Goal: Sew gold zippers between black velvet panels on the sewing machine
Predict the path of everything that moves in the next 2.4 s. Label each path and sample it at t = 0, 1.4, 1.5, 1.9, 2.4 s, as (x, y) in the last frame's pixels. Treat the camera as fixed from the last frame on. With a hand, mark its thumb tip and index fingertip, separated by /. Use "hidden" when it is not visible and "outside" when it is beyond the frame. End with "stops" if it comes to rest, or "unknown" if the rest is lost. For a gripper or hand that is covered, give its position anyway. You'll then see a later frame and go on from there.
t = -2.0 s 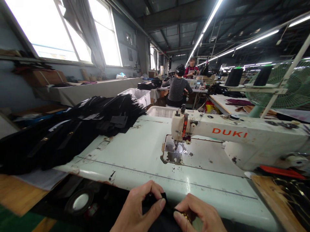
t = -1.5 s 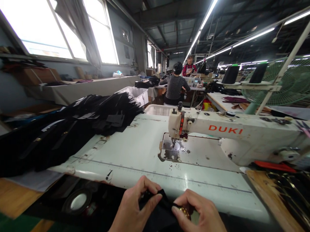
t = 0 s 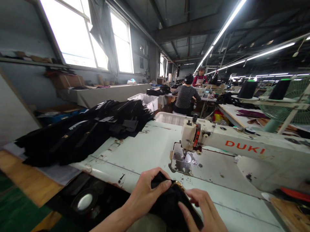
black velvet panels joined by a gold zipper: (170, 206) (181, 217) (180, 216) (180, 218) (176, 214)
left hand: (172, 181)/(170, 186) (165, 166)/(161, 165) (165, 166)/(161, 166) stops
right hand: (183, 202)/(184, 194) (202, 223)/outside (201, 222)/outside (199, 224)/outside (194, 214)/(211, 226)

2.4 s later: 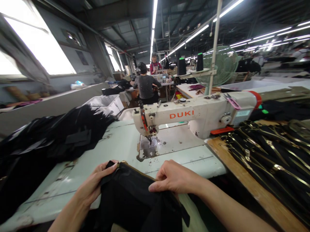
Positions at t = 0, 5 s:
black velvet panels joined by a gold zipper: (138, 201) (102, 189)
left hand: (123, 166)/(122, 165) (107, 168)/(121, 166)

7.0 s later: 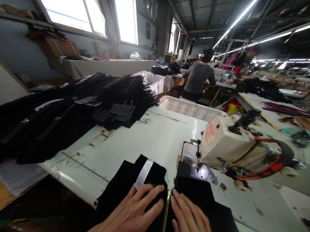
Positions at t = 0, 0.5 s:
left hand: (153, 221)/(166, 203) (154, 228)/(163, 203)

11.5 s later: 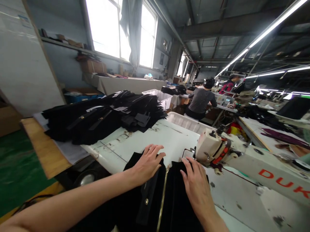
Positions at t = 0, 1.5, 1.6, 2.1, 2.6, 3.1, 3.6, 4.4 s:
black velvet panels joined by a gold zipper: (164, 197) (167, 181) (165, 181) (167, 182) (168, 179) (168, 178) (167, 188) (159, 176)
left hand: (160, 167)/(167, 161) (161, 198)/(165, 183) (164, 196)/(168, 176) (161, 196)/(166, 172) (159, 185)/(168, 171) (157, 186)/(169, 171) (163, 181)/(166, 161) (157, 189)/(165, 179)
right hand: (182, 171)/(180, 163) (176, 167)/(174, 168) (178, 164)/(174, 160) (171, 184)/(169, 173) (174, 180)/(169, 172) (173, 179)/(168, 171) (172, 183)/(169, 172) (179, 199)/(172, 189)

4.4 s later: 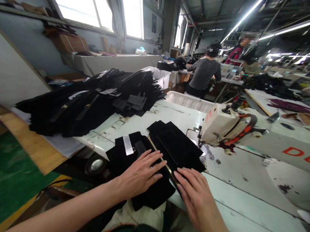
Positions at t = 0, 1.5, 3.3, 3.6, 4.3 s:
black velvet panels joined by a gold zipper: (161, 161) (175, 151) hidden hidden hidden
pink thread snips: hidden hidden outside outside (269, 175)
left hand: (160, 174)/(167, 163) (186, 179)/(190, 156) unknown
right hand: (184, 182)/(176, 173) (210, 168)/(199, 161) unknown

